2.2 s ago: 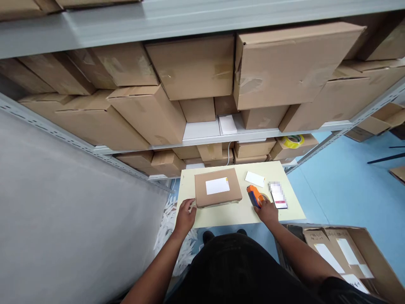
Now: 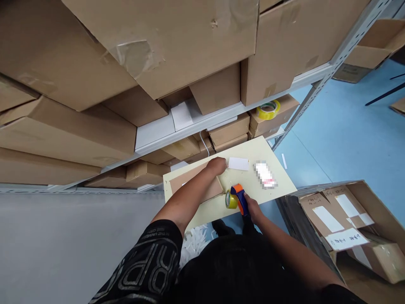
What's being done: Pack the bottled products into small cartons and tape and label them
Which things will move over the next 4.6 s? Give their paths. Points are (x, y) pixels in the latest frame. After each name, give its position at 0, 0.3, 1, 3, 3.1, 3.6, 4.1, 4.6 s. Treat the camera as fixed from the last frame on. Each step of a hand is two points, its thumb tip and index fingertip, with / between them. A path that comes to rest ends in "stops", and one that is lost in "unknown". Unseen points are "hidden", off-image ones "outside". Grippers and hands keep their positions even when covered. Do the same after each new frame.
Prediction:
orange and blue tape dispenser: hidden (235, 192) (221, 191) (226, 203) (225, 204) (221, 205) stops
left hand: (227, 167)/(225, 168) (224, 165)/(223, 166) (223, 163)/(221, 166) (215, 177)/(216, 171) (215, 177)/(216, 171) (212, 176)/(215, 172) (206, 165)/(206, 162) (178, 217)/(175, 195)

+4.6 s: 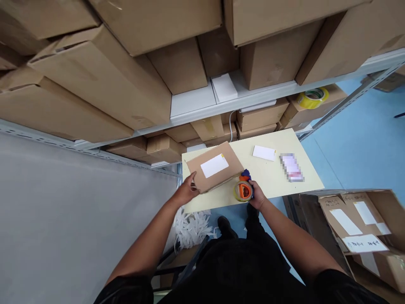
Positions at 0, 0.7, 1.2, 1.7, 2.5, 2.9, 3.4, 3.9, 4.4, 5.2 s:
small brown carton with white label: (215, 167) (222, 164) (221, 164) (218, 165) (213, 169) (215, 169) (219, 165) (228, 158) (218, 155) (215, 161)
orange and blue tape dispenser: (244, 187) (246, 162) (254, 198) (241, 201) (250, 187) (251, 190) (252, 200) (247, 197) (249, 171) (248, 188)
left hand: (201, 192)/(198, 172) (225, 191)/(224, 170) (225, 189)/(224, 170) (229, 190)/(222, 170) (210, 201)/(218, 179) (215, 200)/(220, 177) (226, 196)/(224, 173) (254, 177)/(240, 158) (219, 180)/(212, 160) (221, 187)/(219, 166)
right hand: (248, 180)/(243, 185) (250, 166)/(247, 162) (258, 201)/(253, 192) (242, 202)/(239, 194) (251, 188)/(247, 184) (254, 191)/(248, 186) (253, 201)/(249, 192) (249, 195)/(247, 188) (251, 171)/(249, 169) (249, 189)/(246, 184)

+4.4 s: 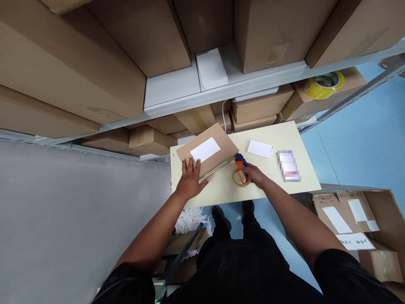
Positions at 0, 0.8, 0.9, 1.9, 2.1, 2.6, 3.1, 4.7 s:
small brown carton with white label: (207, 152) (204, 159) (205, 158) (199, 172) (201, 171) (202, 170) (204, 171) (204, 176)
orange and blue tape dispenser: (240, 171) (238, 189) (228, 213) (236, 174) (239, 178) (238, 201) (229, 217) (257, 182)
left hand: (207, 181)/(199, 160) (209, 188)/(207, 166) (215, 186)/(210, 163) (211, 194)/(210, 170) (214, 190)/(211, 168) (216, 190)/(213, 168) (218, 189)/(214, 167) (194, 242)/(194, 231)
right hand: (242, 171)/(241, 169) (239, 190)/(236, 184) (231, 212)/(229, 199) (236, 174)/(238, 173) (242, 181)/(240, 178) (236, 197)/(234, 190) (228, 215)/(222, 205) (264, 184)/(265, 179)

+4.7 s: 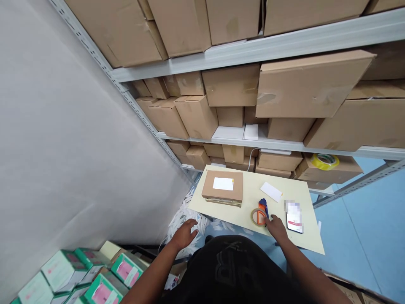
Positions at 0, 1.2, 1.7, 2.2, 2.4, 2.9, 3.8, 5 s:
orange and blue tape dispenser: (261, 213) (251, 204) (251, 204) (251, 204) (251, 204) (258, 207) (257, 214) (257, 214)
white adhesive label with yellow mark: (271, 192) (271, 192) (271, 192) (271, 192) (271, 192) (271, 192) (268, 187) (268, 184)
left hand: (196, 231)/(198, 224) (200, 194)/(202, 185) (202, 191)/(203, 181) (201, 195)/(205, 187) (199, 187)/(202, 182) (253, 186)/(254, 187) (279, 197)/(276, 193) (260, 176)/(260, 176)
right hand: (266, 217)/(269, 216) (235, 202)/(235, 196) (236, 194)/(240, 190) unknown

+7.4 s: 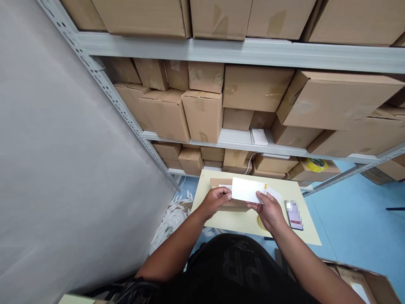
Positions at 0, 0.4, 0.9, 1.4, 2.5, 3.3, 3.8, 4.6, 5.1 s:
white adhesive label with yellow mark: (248, 191) (251, 190) (252, 187) (245, 191) (238, 185) (237, 185) (240, 187) (231, 183) (231, 176)
left hand: (233, 196)/(231, 197) (235, 195)/(234, 198) (240, 194)/(237, 197) (241, 191)/(238, 195) (241, 190)/(240, 193) (240, 190)/(239, 193) (242, 189)/(239, 193) (191, 209)/(188, 213) (173, 218)/(171, 218)
right hand: (255, 190)/(255, 189) (257, 190)/(256, 187) (258, 187)/(256, 187) (247, 200)/(244, 185) (244, 200)/(241, 184) (242, 200)/(239, 184) (241, 193)/(238, 187) (243, 177)/(242, 182) (240, 178)/(240, 182)

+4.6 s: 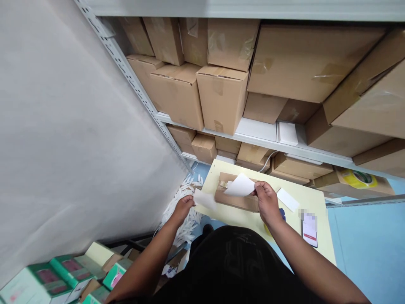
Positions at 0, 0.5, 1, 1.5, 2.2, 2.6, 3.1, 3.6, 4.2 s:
small brown carton with white label: (237, 193) (237, 193) (237, 193) (237, 193) (241, 191) (242, 191) (243, 193) (250, 194) (250, 190)
white adhesive label with yellow mark: (240, 186) (242, 178) (241, 202) (239, 189) (238, 189) (237, 189) (238, 190) (240, 190) (238, 184)
left hand: (194, 201)/(191, 205) (178, 203)/(176, 202) (229, 190)/(226, 195) (228, 185)/(227, 189) (221, 189)/(215, 179) (222, 193)/(220, 187) (224, 193)/(219, 188) (226, 193)/(220, 187) (226, 186)/(217, 181)
right hand: (256, 183)/(254, 188) (252, 184)/(252, 186) (259, 199)/(255, 197) (250, 186)/(247, 187) (261, 195)/(264, 189) (258, 199)/(256, 198) (258, 200)/(257, 198) (261, 204)/(258, 197) (260, 201)/(259, 194)

